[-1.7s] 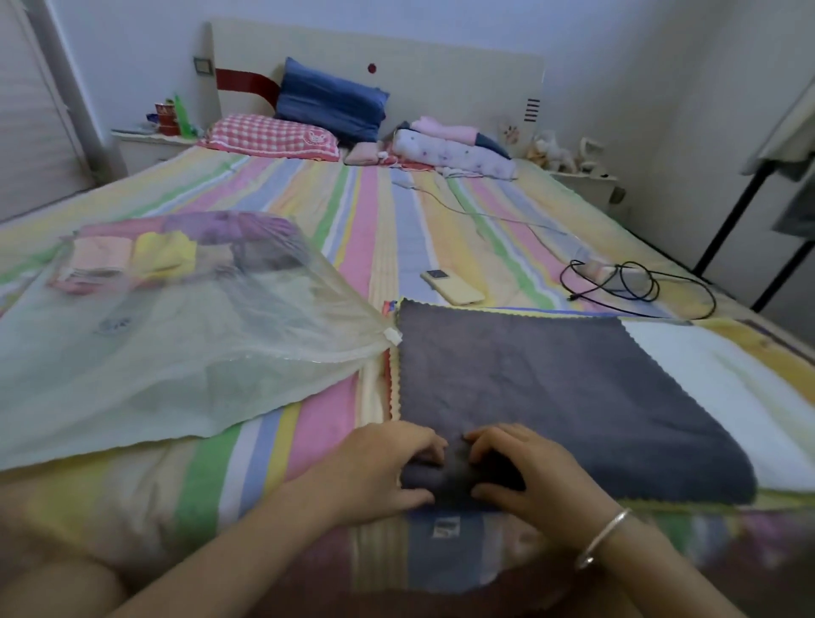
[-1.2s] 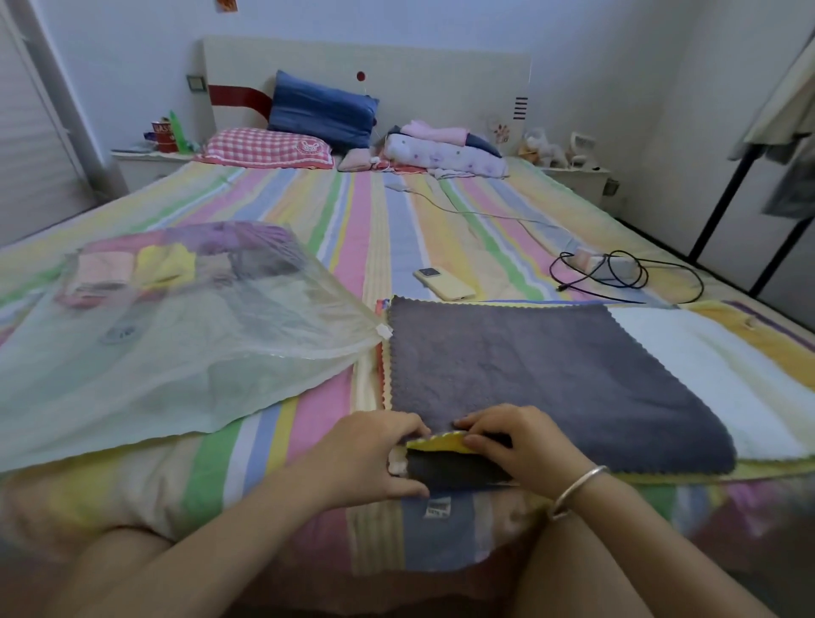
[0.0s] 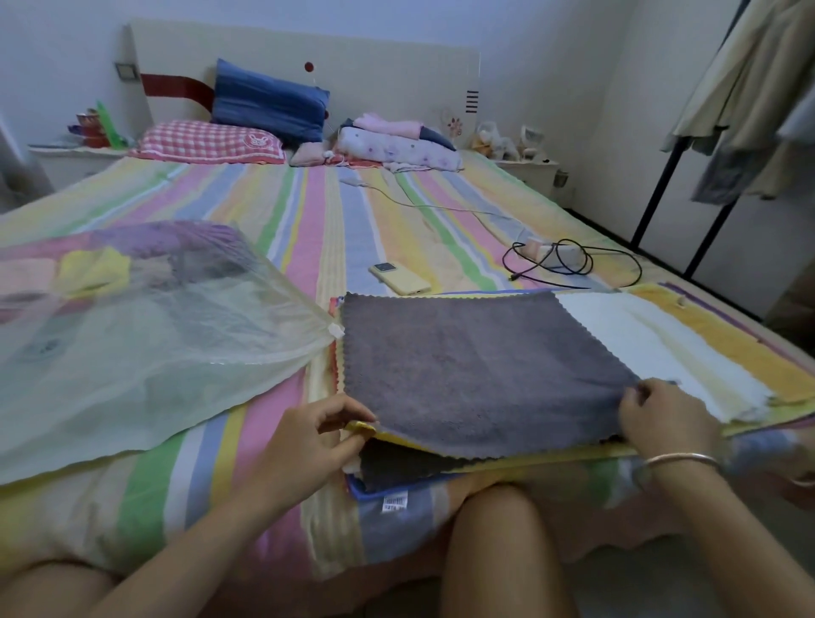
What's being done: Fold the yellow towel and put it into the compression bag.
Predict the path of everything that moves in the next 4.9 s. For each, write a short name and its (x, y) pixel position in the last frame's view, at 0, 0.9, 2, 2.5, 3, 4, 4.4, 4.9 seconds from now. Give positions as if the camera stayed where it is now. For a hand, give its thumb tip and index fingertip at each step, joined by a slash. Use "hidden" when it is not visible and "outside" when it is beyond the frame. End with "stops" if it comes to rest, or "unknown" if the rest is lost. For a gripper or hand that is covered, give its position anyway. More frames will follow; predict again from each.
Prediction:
yellow towel with gray backing: (478, 372) (425, 358) (518, 334) (487, 370) (485, 388) (415, 377) stops
left hand: (365, 435)/(376, 423) (366, 423)/(367, 416) (342, 298)/(329, 327) (384, 311)/(376, 317) (439, 327)/(442, 300) (401, 328)/(371, 346) (393, 349)/(362, 312) (424, 438)/(416, 390)
right hand: (634, 391)/(637, 395) (377, 419)/(378, 421) (636, 233)/(635, 228) (561, 278)/(562, 289) (549, 326)/(557, 337) (430, 360)/(411, 347) (422, 441)/(413, 382) (459, 415)/(440, 381)

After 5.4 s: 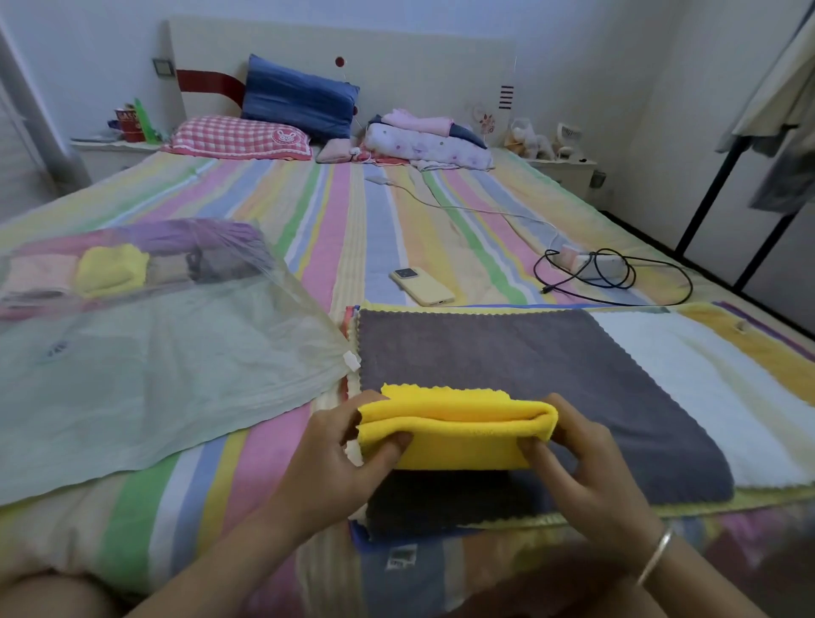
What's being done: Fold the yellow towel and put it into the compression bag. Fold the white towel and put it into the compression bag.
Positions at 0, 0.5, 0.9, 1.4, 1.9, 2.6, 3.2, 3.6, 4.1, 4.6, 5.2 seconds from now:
yellow towel with gray backing: (455, 429) (456, 444) (471, 444) (443, 450) (385, 432) (266, 493) (226, 485) (188, 348) (172, 254) (181, 265) (172, 260)
clear plastic compression bag: (146, 350) (146, 350) (146, 350) (146, 350) (146, 350) (146, 350) (148, 348) (139, 342) (152, 327) (151, 328) (144, 346)
left hand: (409, 434)/(414, 414) (415, 399)/(395, 394) (459, 434)/(456, 386) (433, 423)/(431, 399) (358, 377)/(354, 381) (167, 442)/(171, 410) (151, 396)/(158, 408) (123, 308)/(127, 321) (25, 253)/(41, 252) (64, 302)/(83, 288) (75, 300)/(100, 282)
right hand: (519, 428)/(520, 437) (505, 430)/(508, 431) (508, 424)/(488, 383) (452, 495)/(456, 421) (400, 498)/(409, 427) (253, 523)/(265, 450) (212, 517)/(217, 446) (155, 330)/(194, 331) (153, 257)/(185, 238) (165, 242)/(191, 237) (139, 279)/(167, 265)

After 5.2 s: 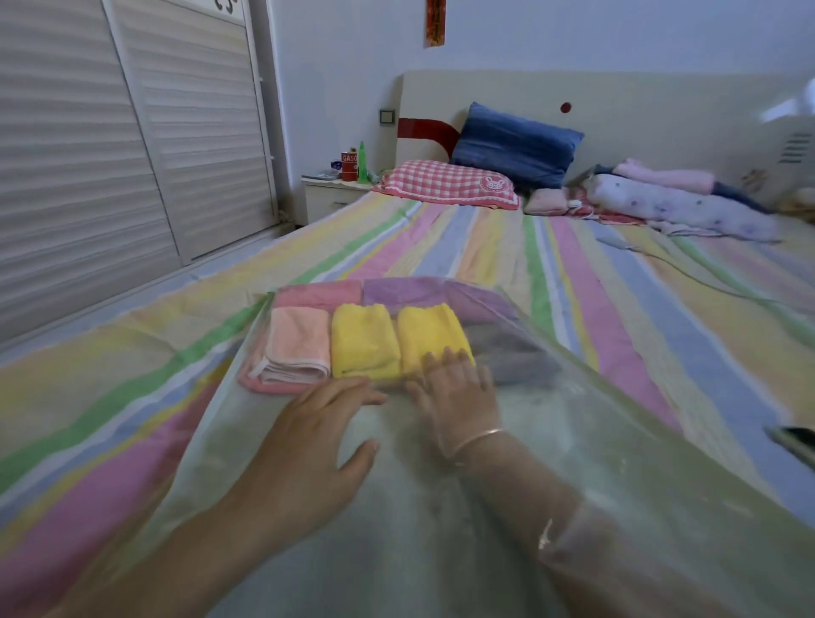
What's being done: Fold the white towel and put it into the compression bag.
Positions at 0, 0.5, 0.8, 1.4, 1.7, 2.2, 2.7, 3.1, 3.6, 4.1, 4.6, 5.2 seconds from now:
left hand: (380, 441)/(396, 395) outside unknown
right hand: (414, 375)/(433, 350) outside unknown

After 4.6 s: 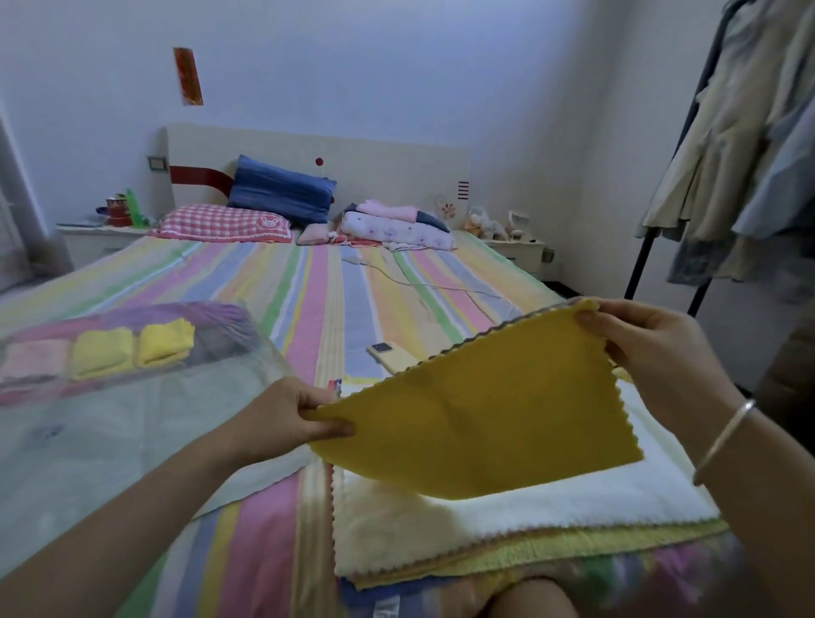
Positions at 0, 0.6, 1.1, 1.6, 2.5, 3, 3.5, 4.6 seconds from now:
yellow towel with gray backing: (497, 408) (455, 404) (467, 461) (464, 469) (414, 461) (405, 464) (407, 458) (436, 486)
left hand: (357, 423)/(341, 436) (341, 374)/(333, 375) (381, 402)/(369, 393) (499, 477)/(472, 436) (402, 445)/(382, 434) (379, 452)/(361, 398) (423, 527)/(427, 482) (402, 443)/(388, 412)
right hand: (582, 307)/(575, 298) (625, 340)/(614, 328) (547, 401)/(549, 392) (547, 460)/(571, 436) (436, 482)/(403, 471) (424, 546)/(415, 481) (456, 524)/(442, 478) (472, 464)/(467, 471)

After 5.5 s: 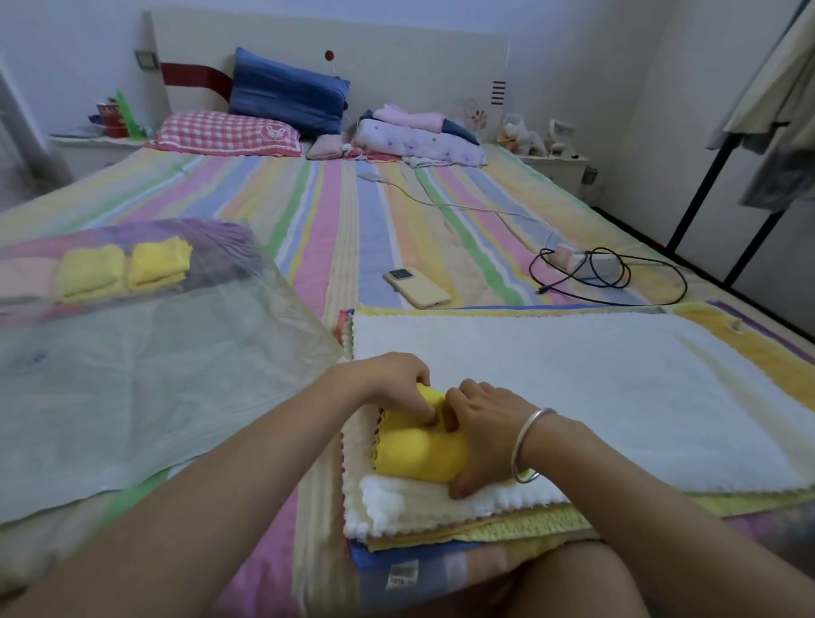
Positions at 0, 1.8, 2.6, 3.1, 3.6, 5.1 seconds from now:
yellow towel with gray backing: (430, 440) (205, 271) (217, 250) stops
clear plastic compression bag: (140, 354) (105, 337) (130, 347) stops
left hand: (432, 411)/(422, 395) (94, 223)/(109, 230) (170, 286)/(157, 270) (161, 285)/(153, 270) (226, 289)/(242, 278) (375, 473)/(349, 462)
right hand: (453, 490)/(450, 419) (175, 275)/(202, 255) (193, 256)/(214, 243) (172, 281)/(187, 259) (225, 401)/(233, 408) (381, 506)/(385, 502)

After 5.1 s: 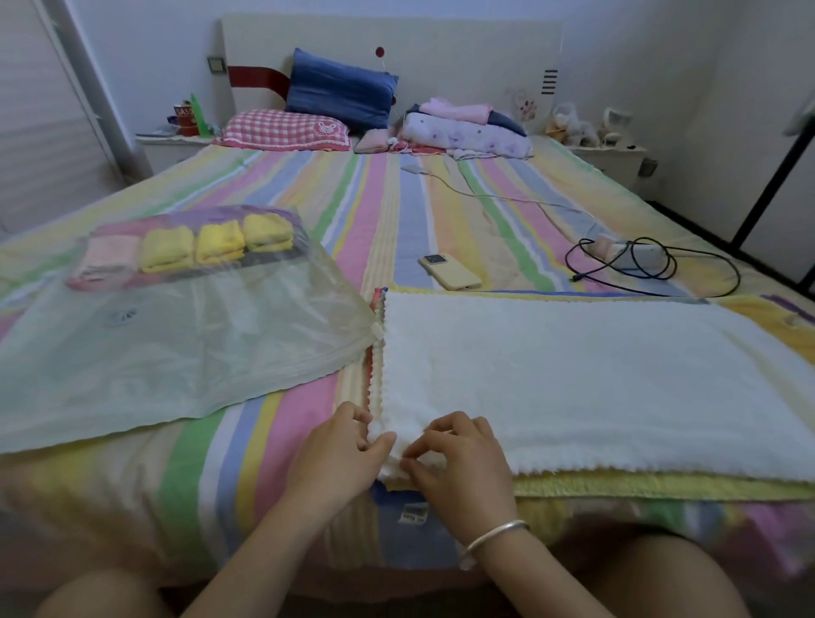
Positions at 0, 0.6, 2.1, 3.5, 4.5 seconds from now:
white towel: (586, 380) (622, 384) (534, 383) (492, 374) (535, 327)
left hand: (394, 425)/(373, 415) (382, 403)/(386, 378) (359, 432)/(401, 434) (421, 427)/(420, 425) (494, 356)/(461, 309)
right hand: (398, 452)/(402, 450) (417, 450)/(454, 384) (518, 434)/(516, 411) (407, 445)/(421, 423) (592, 344)/(586, 337)

